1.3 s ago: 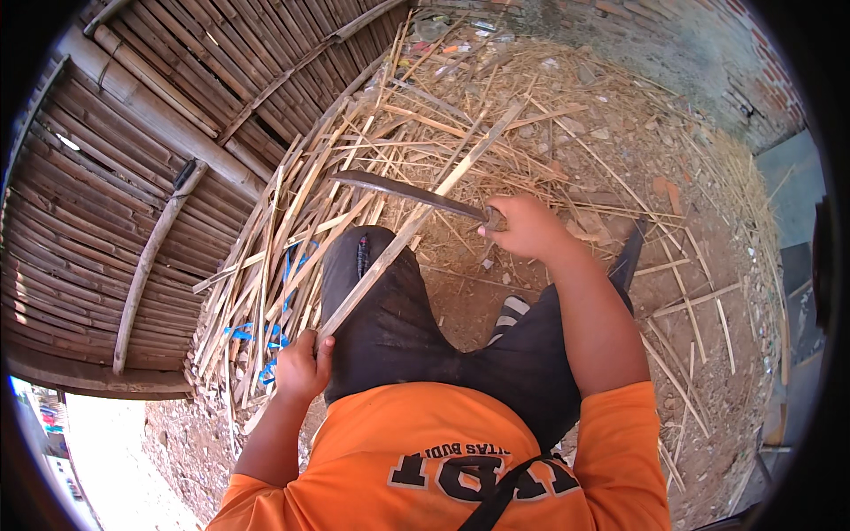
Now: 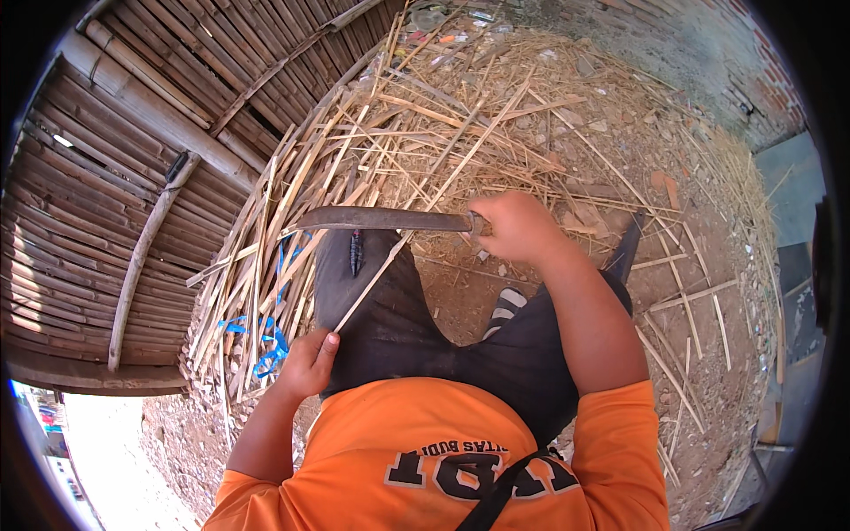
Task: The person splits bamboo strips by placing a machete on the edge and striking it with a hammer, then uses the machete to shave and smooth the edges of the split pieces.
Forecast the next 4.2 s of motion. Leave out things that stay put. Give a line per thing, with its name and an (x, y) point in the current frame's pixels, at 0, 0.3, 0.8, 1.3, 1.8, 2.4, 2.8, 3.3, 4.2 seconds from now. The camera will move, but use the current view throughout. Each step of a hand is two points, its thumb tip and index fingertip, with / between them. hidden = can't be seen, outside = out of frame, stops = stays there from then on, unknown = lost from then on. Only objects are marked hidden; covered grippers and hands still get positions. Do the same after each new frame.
machete: (396, 219) (408, 184) (399, 207) (391, 227) (401, 211) (385, 241) (385, 240) (385, 242) (396, 209)
long bamboo strip: (430, 206) (423, 198) (431, 199) (420, 192) (428, 198) (425, 233) (428, 237) (426, 232) (408, 226)
right hand: (480, 238)/(480, 226) (486, 224)/(490, 207) (492, 228)/(488, 210) (488, 232)/(483, 212) (485, 230)/(482, 212) (463, 257)/(460, 244) (464, 257)/(459, 246) (465, 256)/(464, 244) (468, 243)/(469, 229)

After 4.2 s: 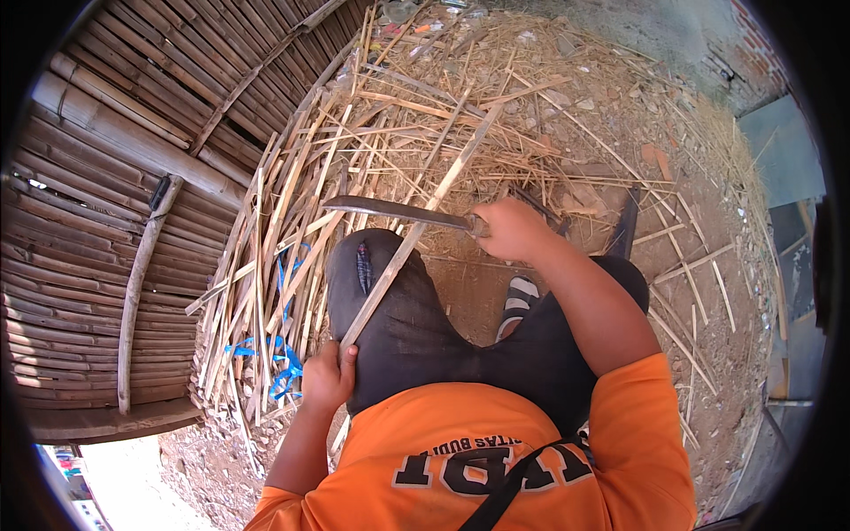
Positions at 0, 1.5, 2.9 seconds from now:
machete: (405, 212) (455, 146) (389, 264)
long bamboo strip: (418, 228) (411, 228) (416, 246)
left hand: (354, 347)/(340, 357) (332, 353)/(318, 360) (342, 363)/(333, 379)
right hand: (484, 240)/(482, 225) (506, 198)/(511, 183) (469, 257)/(469, 242)

